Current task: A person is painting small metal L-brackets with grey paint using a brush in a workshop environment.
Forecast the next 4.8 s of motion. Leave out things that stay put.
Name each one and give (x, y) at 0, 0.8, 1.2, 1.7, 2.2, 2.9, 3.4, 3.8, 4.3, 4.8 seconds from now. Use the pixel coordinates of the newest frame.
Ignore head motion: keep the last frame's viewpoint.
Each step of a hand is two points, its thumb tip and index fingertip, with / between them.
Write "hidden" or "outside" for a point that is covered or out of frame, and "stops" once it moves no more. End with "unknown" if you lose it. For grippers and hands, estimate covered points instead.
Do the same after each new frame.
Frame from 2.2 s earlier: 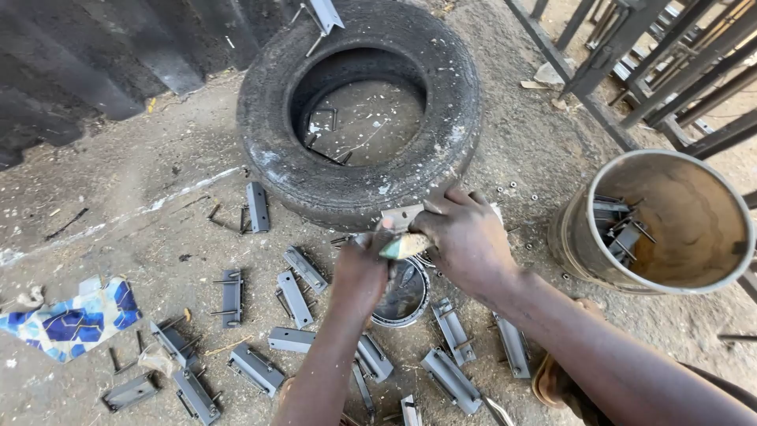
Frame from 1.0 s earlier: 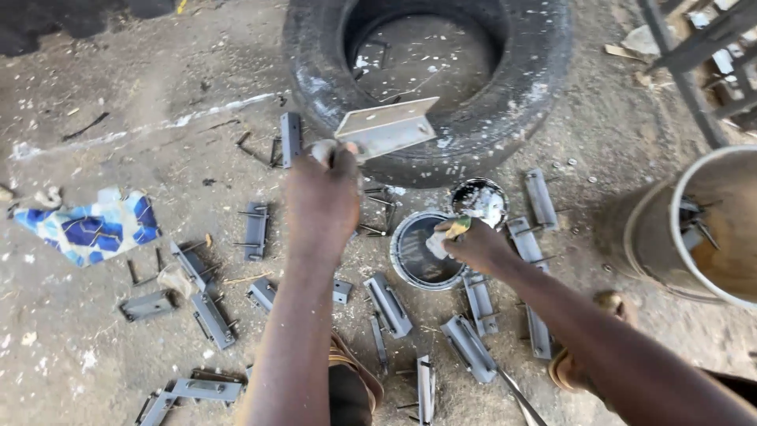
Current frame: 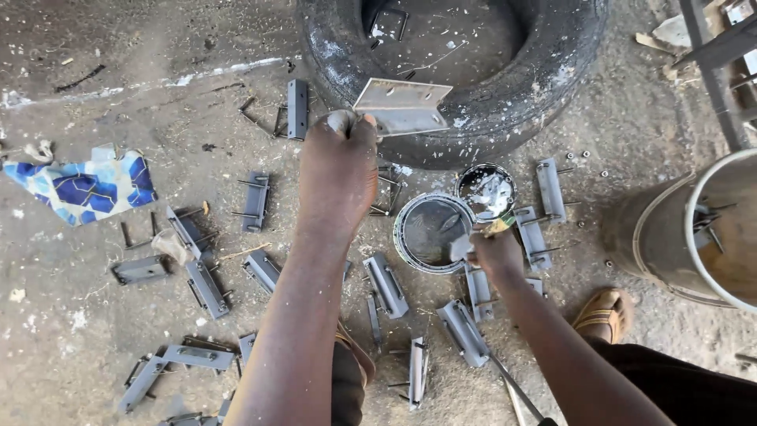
metal L-bracket: (402, 108) (451, 105) (527, 125) (524, 124) (518, 125) (519, 122) (497, 153) (504, 153) (510, 154) (515, 155)
paintbrush with green-tipped handle: (483, 234) (625, 138) (596, 133) (658, 115) (673, 107) (701, 98) (585, 136) (586, 136) (575, 138) (609, 114)
left hand: (361, 132)/(376, 147) (404, 132)/(420, 146) (481, 142)/(472, 159) (474, 137)/(479, 161) (461, 143)/(470, 162) (461, 136)/(472, 160) (461, 153)/(462, 174) (455, 153)/(464, 177) (466, 149)/(474, 176) (469, 155)/(475, 180)
right hand: (473, 245)/(478, 234) (621, 138)/(604, 143) (589, 127)/(582, 140) (649, 109)/(638, 116) (656, 104)/(648, 104) (677, 106)/(671, 87) (558, 145)/(555, 114) (569, 146)/(558, 122) (562, 155)/(551, 128) (583, 134)/(577, 107)

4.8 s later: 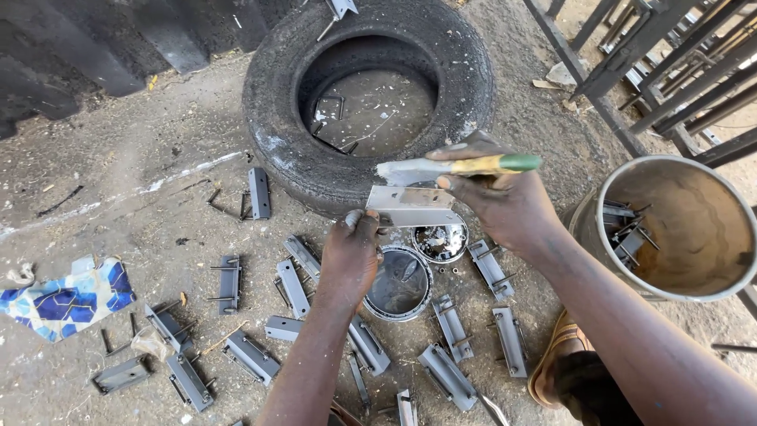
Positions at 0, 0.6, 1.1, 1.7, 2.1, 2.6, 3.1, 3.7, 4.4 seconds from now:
metal L-bracket: (413, 206) (406, 190) (393, 184) (392, 181) (395, 182) (395, 185) (415, 201) (412, 206) (391, 182)
paintbrush with green-tipped handle: (457, 167) (484, 152) (486, 150) (525, 129) (513, 136) (514, 137) (458, 170) (448, 175) (498, 139)
left hand: (375, 213)/(388, 231) (364, 208)/(378, 225) (353, 203)/(364, 218) (347, 208)/(353, 221) (347, 211)/(354, 223) (351, 210)/(360, 226) (372, 211)/(385, 230) (368, 213)/(383, 231) (347, 203)/(359, 214)
right hand: (443, 184)/(433, 166) (465, 180)/(466, 152) (471, 165)/(472, 149) (501, 148)/(509, 130) (496, 151)/(499, 135) (497, 152)/(495, 136) (450, 183)/(445, 164) (433, 202)/(426, 184) (490, 163)/(487, 143)

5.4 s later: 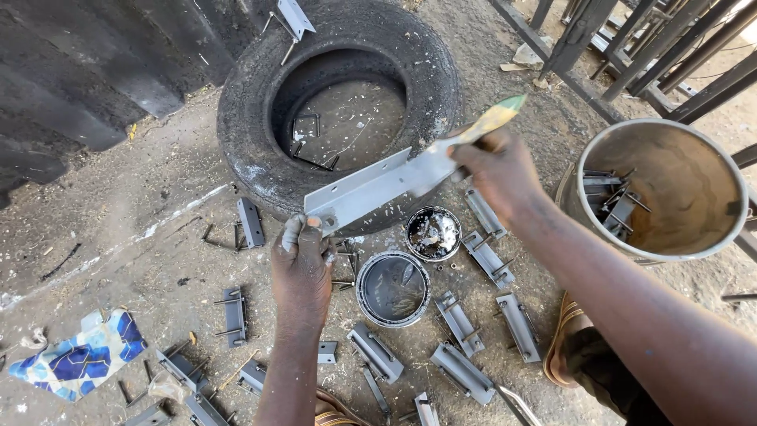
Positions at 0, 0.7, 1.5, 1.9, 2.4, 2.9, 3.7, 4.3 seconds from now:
metal L-bracket: (361, 193) (364, 199) (370, 216) (370, 218) (367, 219) (360, 204) (326, 180) (354, 207)
paintbrush with green-tipped handle: (461, 142) (445, 139) (390, 192) (391, 188) (385, 196) (444, 132) (444, 150) (494, 120)
left hand: (315, 217)/(325, 226) (324, 230)/(339, 234) (339, 234)/(348, 247) (340, 238)/(350, 252) (338, 233)/(347, 249) (318, 228)/(322, 242) (289, 219)/(304, 215) (318, 232)/(325, 232)
right hand: (454, 157)/(447, 141) (426, 150)/(414, 125) (414, 184)/(408, 167) (389, 212)/(378, 195) (392, 221)/(394, 187) (439, 147)/(436, 132) (435, 168)/(431, 146) (485, 135)/(479, 127)

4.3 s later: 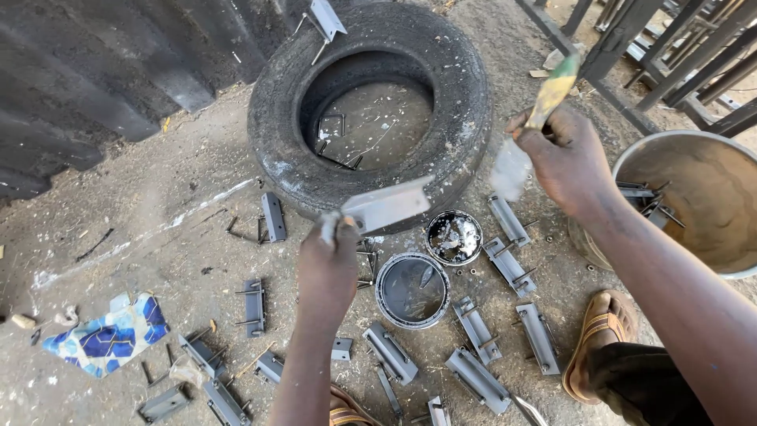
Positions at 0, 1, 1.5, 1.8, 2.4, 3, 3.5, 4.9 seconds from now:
metal L-bracket: (386, 205) (358, 217) (259, 233) (251, 253) (227, 268) (265, 238) (394, 231) (415, 251)
paintbrush with green-tipped handle: (533, 124) (460, 189) (371, 269) (379, 244) (390, 255) (368, 200) (560, 198) (525, 209)
square metal U-bolt: (367, 264) (367, 264) (367, 264) (367, 264) (374, 276) (407, 254) (478, 208) (452, 237)
left hand: (349, 227)/(355, 229) (324, 233)/(324, 240) (231, 263)/(237, 259) (194, 276)/(197, 263) (187, 295)/(193, 287) (206, 269)/(215, 261) (339, 240)/(326, 220) (356, 249)/(357, 231)
right hand: (523, 139)/(517, 131) (446, 211)/(453, 206) (389, 274)/(394, 266) (366, 249)/(375, 235) (385, 268)/(387, 265) (357, 220)/(376, 216) (515, 197)/(504, 214) (482, 219)/(478, 227)

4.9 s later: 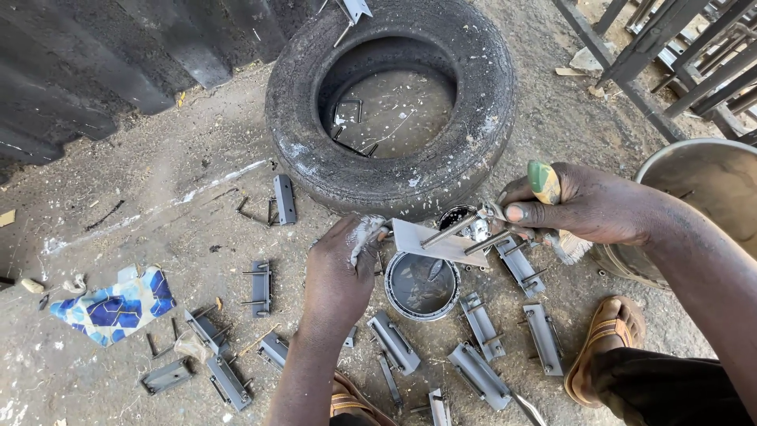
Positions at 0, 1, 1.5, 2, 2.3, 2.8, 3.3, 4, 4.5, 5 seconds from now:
metal L-bracket: (438, 243) (430, 240) (439, 239) (417, 232) (400, 208) (415, 216) (415, 224) (436, 209) (436, 217) (413, 226)
paintbrush with green-tipped handle: (554, 207) (518, 196) (495, 214) (483, 222) (495, 213) (478, 249) (479, 257) (484, 262) (487, 267) (485, 261)
square metal U-bolt: (475, 231) (459, 216) (440, 240) (430, 244) (416, 214) (425, 223) (428, 229) (440, 218) (441, 224) (419, 231)
left hand: (379, 236)/(379, 218) (374, 233)/(379, 228) (380, 231)/(387, 225) (370, 226)/(383, 235) (355, 220)/(370, 223) (393, 239)/(403, 244) (395, 232)/(403, 245) (440, 231)/(441, 268) (452, 240)/(441, 254) (451, 242)/(435, 245)
right hand: (509, 215)/(501, 223) (481, 202)/(473, 191) (468, 225)/(460, 207) (465, 231)/(462, 209) (460, 223)/(477, 210) (419, 231)/(444, 222) (434, 239)/(459, 237) (436, 222)/(438, 234) (439, 234)/(442, 238) (442, 235)/(441, 237)

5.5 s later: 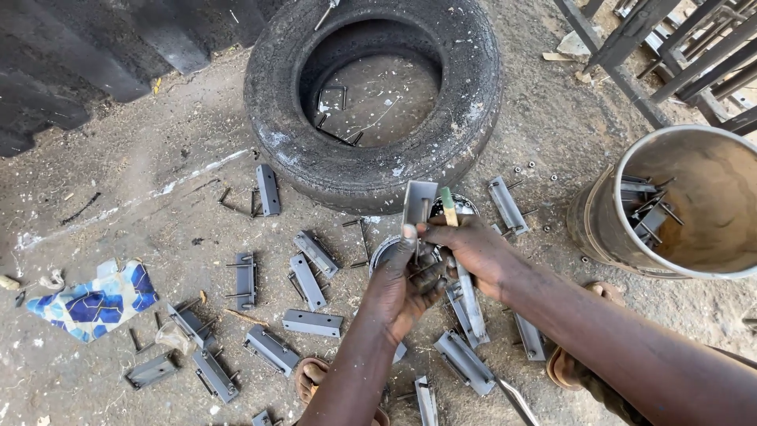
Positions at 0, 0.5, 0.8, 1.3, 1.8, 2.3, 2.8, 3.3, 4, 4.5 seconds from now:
metal L-bracket: (419, 208) (403, 228) (388, 236) (329, 271) (314, 272) (306, 268) (332, 265) (348, 270) (345, 258) (348, 255)
paintbrush with green-tipped handle: (461, 260) (449, 284) (467, 286) (457, 234) (404, 260) (402, 256) (436, 262) (437, 260) (391, 289) (393, 296)
square metal U-bolt: (422, 225) (406, 240) (383, 245) (318, 279) (307, 277) (299, 275) (326, 274) hidden hidden hidden
left hand: (415, 235)/(428, 253) (422, 237)/(420, 258) (408, 252)/(392, 268) (334, 305)/(294, 276) (302, 299)/(283, 268) (296, 295)/(275, 262) (312, 287)/(294, 251) (339, 287)/(295, 245) (348, 286)/(309, 260) (349, 278)/(320, 262)
right hand: (409, 231)/(416, 234) (407, 260)/(405, 259) (423, 267)/(417, 273) (438, 214)/(449, 244) (404, 268)/(401, 261) (396, 266)/(400, 263) (419, 276)/(429, 282) (433, 276)/(417, 258) (399, 295)/(384, 286) (392, 305)/(379, 287)

